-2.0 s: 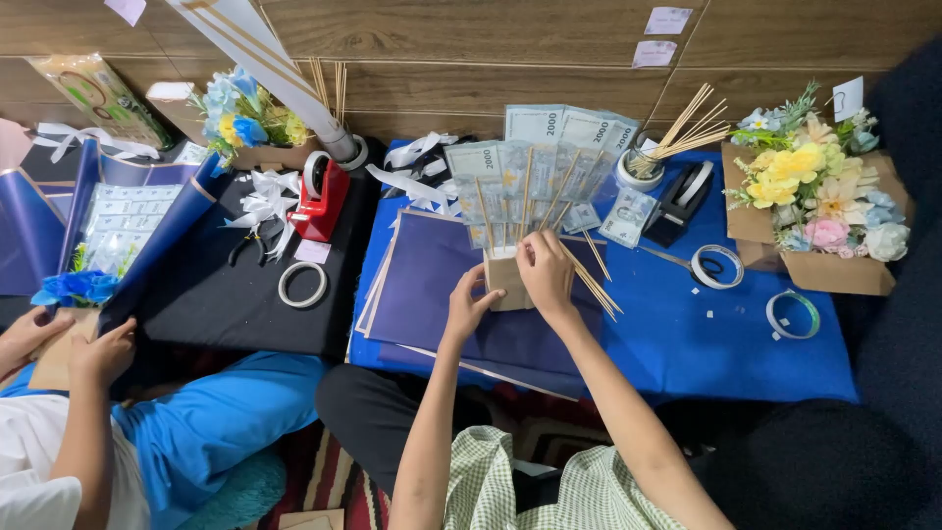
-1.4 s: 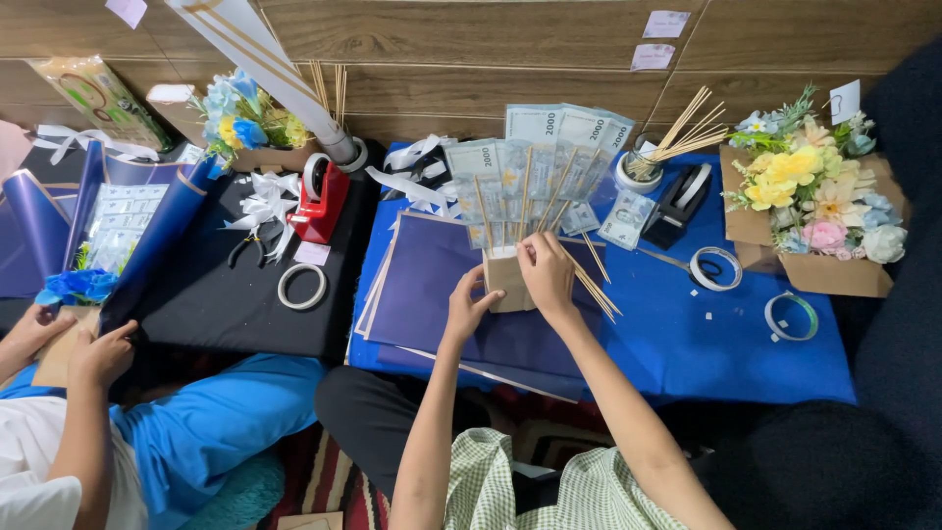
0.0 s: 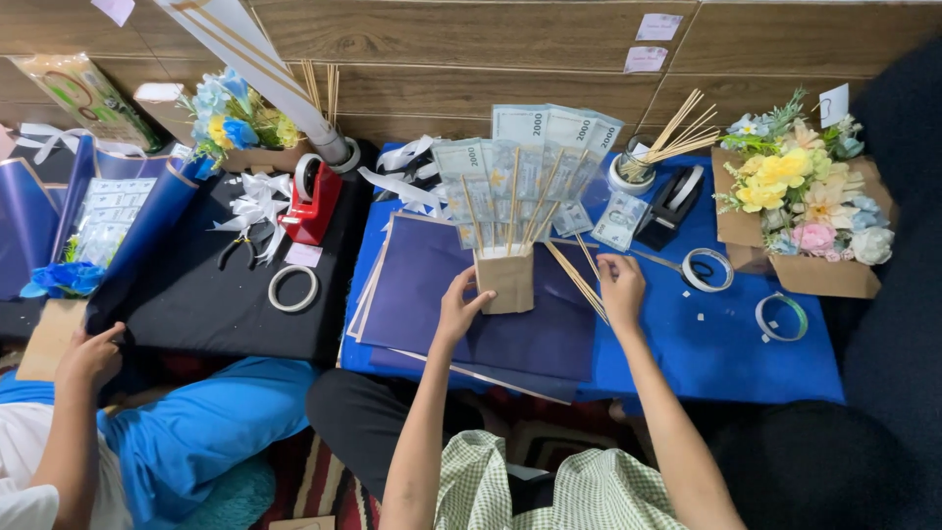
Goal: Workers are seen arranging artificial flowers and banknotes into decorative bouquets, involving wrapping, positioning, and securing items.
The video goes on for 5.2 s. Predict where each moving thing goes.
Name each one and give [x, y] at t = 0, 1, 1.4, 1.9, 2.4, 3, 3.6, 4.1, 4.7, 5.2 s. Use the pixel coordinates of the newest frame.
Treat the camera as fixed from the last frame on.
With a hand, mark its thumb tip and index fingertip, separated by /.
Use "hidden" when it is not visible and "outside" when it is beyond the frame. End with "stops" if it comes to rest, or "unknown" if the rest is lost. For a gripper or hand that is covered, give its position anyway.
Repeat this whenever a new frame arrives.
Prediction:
sleeved banknote on a skewer: [574, 221] [582, 195] [666, 177] [548, 148] [507, 159] [510, 156] [513, 152] [508, 157] stops
left hand: [495, 294]/[478, 265] [494, 290]/[476, 262] [507, 288]/[490, 259] [514, 290]/[496, 262] stops
right hand: [601, 264]/[598, 259] [599, 264]/[597, 265] [621, 257]/[619, 254] [526, 234]/[526, 234] [513, 239]/[514, 240] stops

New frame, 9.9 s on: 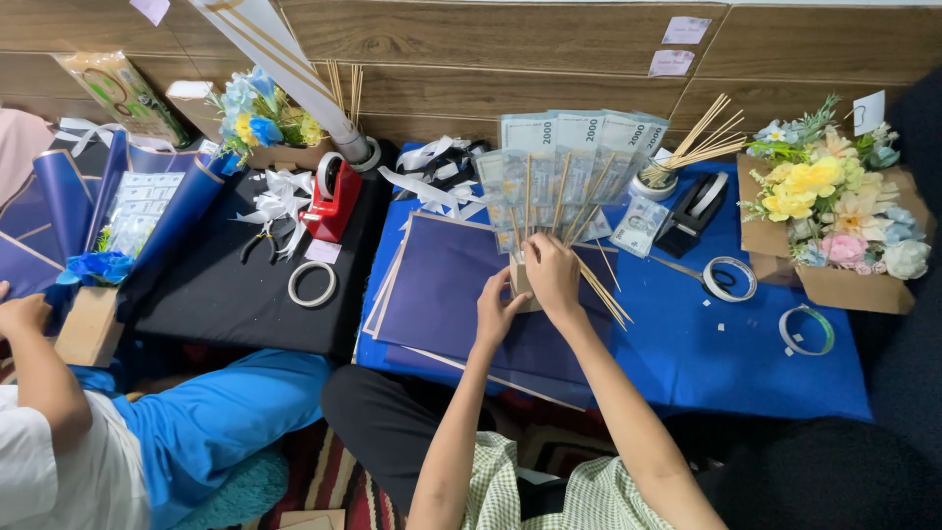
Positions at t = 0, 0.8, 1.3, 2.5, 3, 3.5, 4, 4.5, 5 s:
brown paper-wrapped bouquet base with banknote fan: [523, 278] [523, 278] [543, 277] [528, 275] [531, 277] [524, 277] stops
sleeved banknote on a skewer: [528, 165] [528, 165] [540, 164] [508, 158] [523, 165] [538, 158] [536, 166] [529, 163] [529, 161]
sleeved banknote on a skewer: [593, 225] [593, 225] [593, 225] [628, 200] [691, 180] [505, 169] [493, 172] [486, 176] [486, 178]
right hand: [525, 244]/[528, 250] [524, 249]/[531, 248] [582, 247]/[580, 243] [637, 278]/[634, 283] [621, 259]/[618, 259] [520, 243]/[517, 240] [512, 252]/[512, 249] stops

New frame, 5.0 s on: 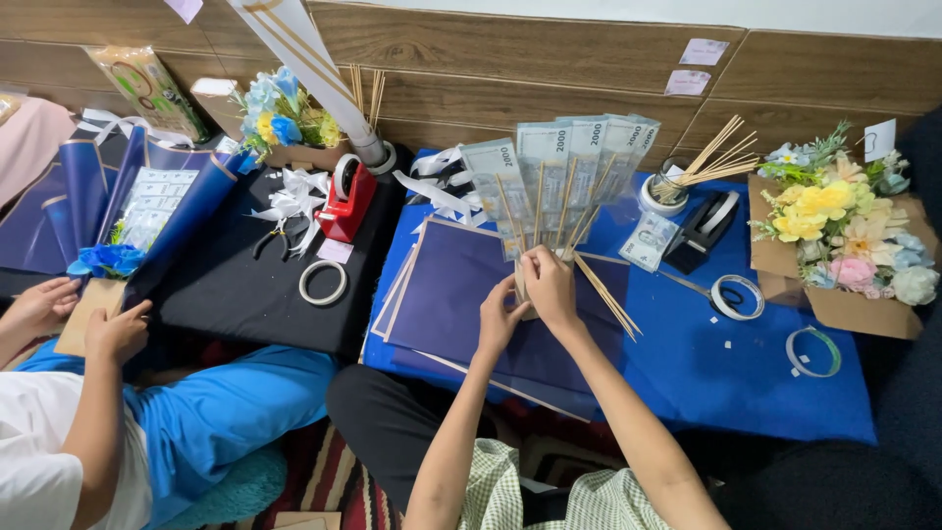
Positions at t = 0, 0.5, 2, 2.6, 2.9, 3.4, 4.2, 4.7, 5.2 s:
sleeved banknote on a skewer: [542, 171] [540, 175] [546, 182] [481, 164] [477, 167] [506, 173] [509, 165] [515, 169] [514, 173]
sleeved banknote on a skewer: [499, 185] [495, 174] [487, 179] [631, 177] [570, 231] [578, 245] stops
left hand: [530, 301]/[518, 271] [528, 301]/[519, 272] [532, 299]/[521, 274] [514, 295]/[497, 270] stops
right hand: [522, 259]/[525, 260] [520, 257]/[522, 257] [517, 255]/[517, 258] [626, 262]/[628, 263] [612, 297]/[616, 305] [544, 265]/[547, 262] [518, 248]/[519, 252] [520, 251]/[520, 256] [518, 256]/[520, 260]

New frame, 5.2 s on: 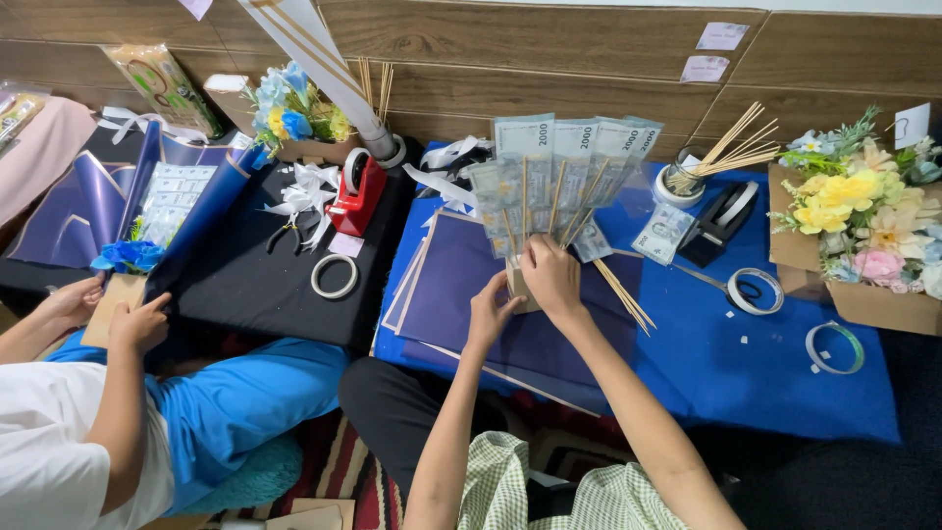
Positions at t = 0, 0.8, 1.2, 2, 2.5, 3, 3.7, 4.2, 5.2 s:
sleeved banknote on a skewer: [524, 165] [518, 170] [526, 171] [518, 174] [515, 169] [504, 162] [530, 156] [524, 166] [526, 170]
sleeved banknote on a skewer: [589, 240] [589, 240] [589, 240] [589, 240] [589, 240] [609, 217] [516, 171] [476, 182] [480, 179]
right hand: [528, 249]/[530, 254] [528, 253]/[530, 257] [529, 254]/[531, 260] [590, 266]/[591, 266] [622, 290]/[630, 285] [622, 280]/[621, 282] [533, 239]/[535, 238] [511, 246]/[513, 249] [512, 243]/[515, 248]

